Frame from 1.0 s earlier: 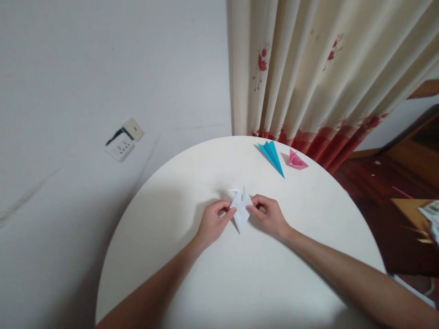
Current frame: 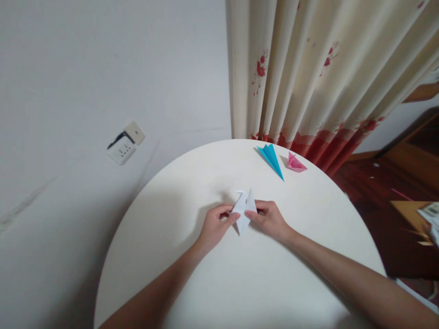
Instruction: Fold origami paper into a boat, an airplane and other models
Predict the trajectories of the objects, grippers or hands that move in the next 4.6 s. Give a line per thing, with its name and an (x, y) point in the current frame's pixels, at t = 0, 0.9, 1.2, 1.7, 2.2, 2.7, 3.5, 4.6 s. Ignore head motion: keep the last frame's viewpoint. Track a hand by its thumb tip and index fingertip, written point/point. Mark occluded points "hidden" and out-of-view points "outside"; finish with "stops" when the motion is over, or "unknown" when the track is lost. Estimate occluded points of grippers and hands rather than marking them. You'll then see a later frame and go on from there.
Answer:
small white origami crane: (243, 212) (244, 211) (245, 208) (245, 210) (243, 214) (243, 215) (248, 173) (255, 169)
left hand: (239, 212)/(239, 211) (236, 216)/(233, 194) (236, 216)/(233, 196) (237, 218)/(233, 195) (239, 220)/(237, 197) (232, 216)/(241, 207) (220, 205)/(226, 198) (241, 215)/(237, 190)
right hand: (246, 212)/(244, 217) (253, 202)/(252, 204) (255, 200)/(254, 202) (254, 204)/(252, 206) (254, 207)/(252, 210) (249, 208)/(249, 211) (257, 169)/(254, 171) (270, 196)/(263, 180)

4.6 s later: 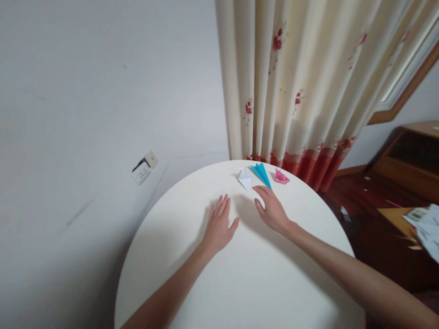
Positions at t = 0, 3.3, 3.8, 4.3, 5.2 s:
small white origami crane: (245, 180) (249, 174) (248, 180) (385, 228) hidden
larger white folded origami paper: hidden outside outside (421, 188) (241, 222)
left hand: (237, 217)/(233, 198) (251, 181)/(242, 171) (247, 180)/(242, 180) (374, 234)/(381, 240) (236, 214)/(230, 205)
right hand: (257, 200)/(251, 188) outside outside outside (239, 213)/(243, 202)

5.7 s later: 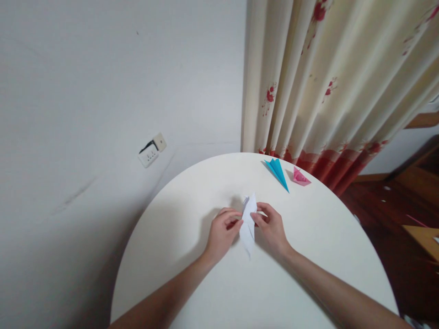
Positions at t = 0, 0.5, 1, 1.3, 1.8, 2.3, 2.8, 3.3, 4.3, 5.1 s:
larger white folded origami paper: (248, 225) (243, 227) (245, 220) (247, 238) (243, 251) (245, 246) (248, 227) (242, 228) (245, 213) (245, 219)
left hand: (244, 220)/(244, 216) (239, 218)/(242, 214) (243, 223)/(240, 208) (236, 214)/(237, 211) (236, 216)/(233, 224) (241, 222)/(234, 211) (244, 230)/(250, 217) (239, 219)/(242, 223) (239, 228)/(245, 224) (239, 226)/(244, 231)
right hand: (251, 212)/(253, 207) (254, 231)/(245, 232) (249, 218)/(252, 209) (243, 229)/(243, 227) (242, 233)/(245, 226) (243, 231)/(249, 237) (252, 217)/(253, 216) (250, 219)/(255, 211) (245, 226)/(248, 221) (249, 221)/(247, 228)

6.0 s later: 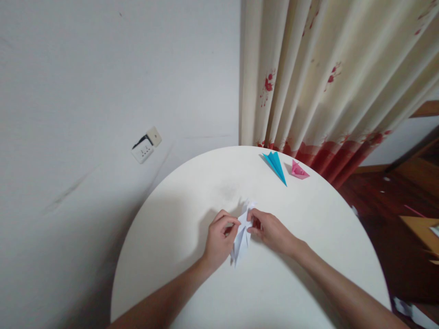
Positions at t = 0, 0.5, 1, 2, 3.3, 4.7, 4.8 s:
larger white folded origami paper: (242, 230) (240, 224) (242, 225) (242, 223) (235, 213) (241, 223) (242, 221)
left hand: (240, 223)/(242, 227) (232, 217)/(234, 219) (239, 232)/(240, 206) (229, 216)/(239, 213) (223, 218)/(223, 232) (232, 218)/(230, 228) (227, 214)/(226, 209)
right hand: (250, 230)/(248, 224) (247, 221)/(250, 220) (246, 226)/(239, 214) (260, 217)/(257, 223) (254, 224)/(259, 198) (248, 215)/(247, 222) (250, 213)/(249, 218)

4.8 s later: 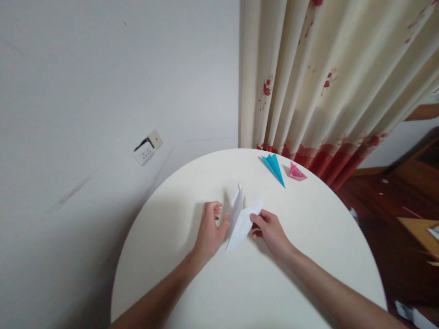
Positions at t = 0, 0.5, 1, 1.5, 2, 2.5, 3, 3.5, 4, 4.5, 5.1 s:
left hand: (226, 215)/(226, 211) (238, 232)/(242, 208) (242, 234)/(240, 209) (241, 227)/(240, 209) (236, 224)/(244, 214) (234, 225)/(242, 212) (234, 219)/(233, 215) (230, 219)/(238, 219) (234, 219)/(240, 221) (233, 221)/(240, 216) (232, 223)/(237, 225)
right hand: (248, 214)/(248, 219) (243, 219)/(248, 225) (246, 217)/(244, 225) (246, 219)/(251, 231) (245, 222)/(251, 234) (244, 225)/(249, 237) (248, 224)/(250, 214) (249, 222)/(244, 214) (249, 229)/(248, 228) (257, 223)/(245, 227) (235, 238)/(241, 236)

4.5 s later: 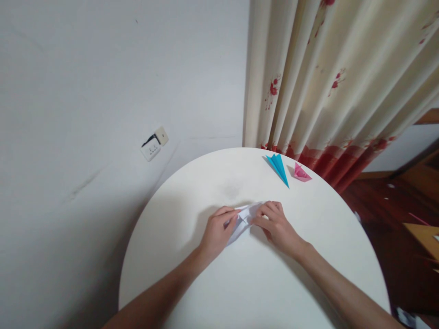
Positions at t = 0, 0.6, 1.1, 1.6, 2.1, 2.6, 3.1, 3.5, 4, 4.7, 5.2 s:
larger white folded origami paper: (244, 220) (243, 224) (242, 226) (250, 223) (249, 214) (238, 202) (247, 206) (250, 206) (261, 210) (252, 219) (251, 216)
left hand: (237, 217)/(244, 213) (237, 219)/(242, 221) (238, 218)/(242, 223) (230, 213)/(234, 218) (226, 209)/(222, 219) (224, 206)/(220, 215) (226, 210)/(225, 216) (233, 211)/(230, 220) (235, 213)/(234, 217) (251, 235)/(258, 231) (246, 230)/(248, 236)
right hand: (261, 220)/(249, 224) (239, 233)/(245, 232) (235, 239)/(242, 241) (274, 218)/(269, 230) (276, 202)/(271, 210) (256, 220)/(261, 201) (281, 200)/(271, 197) (273, 198)/(279, 189) (289, 189)/(284, 190) (266, 204)/(260, 210) (271, 203)/(267, 208)

